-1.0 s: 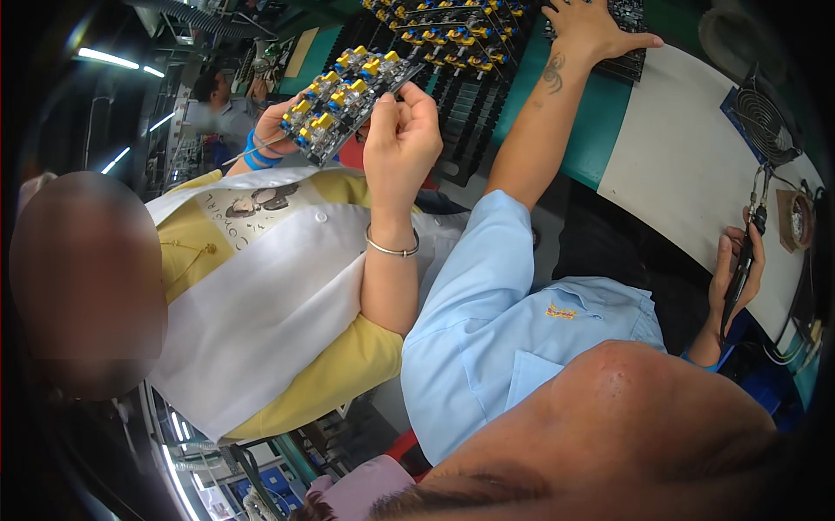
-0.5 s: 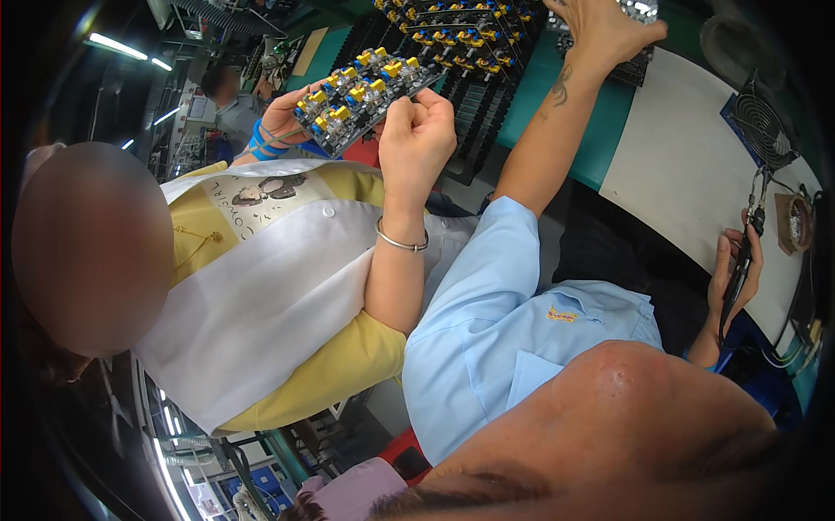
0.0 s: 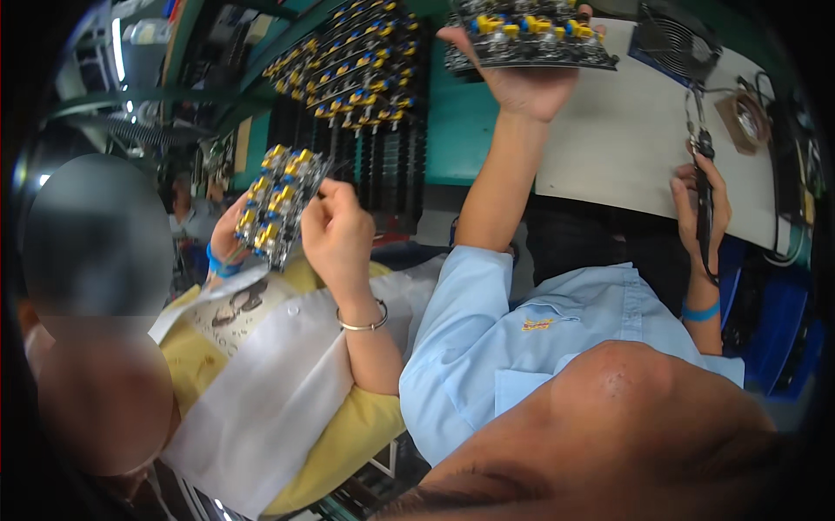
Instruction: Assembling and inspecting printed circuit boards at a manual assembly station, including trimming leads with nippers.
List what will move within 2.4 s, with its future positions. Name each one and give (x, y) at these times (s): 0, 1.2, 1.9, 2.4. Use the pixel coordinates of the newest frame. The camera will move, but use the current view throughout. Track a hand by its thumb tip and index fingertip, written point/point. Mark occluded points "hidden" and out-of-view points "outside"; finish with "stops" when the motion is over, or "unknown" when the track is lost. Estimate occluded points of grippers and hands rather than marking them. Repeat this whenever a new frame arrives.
circuit board with yellow and blue components: (528, 36) (597, 42) (592, 81) (572, 105)
black soldering iron: (703, 173) (719, 165) (717, 179) (711, 180)
left hand: (486, 0)/outside (553, 36)/(623, 18) (517, 93)/(573, 41) (522, 143)/(558, 55)
right hand: (674, 182)/(692, 151) (693, 172)/(710, 144) (688, 183)/(707, 157) (682, 183)/(701, 157)

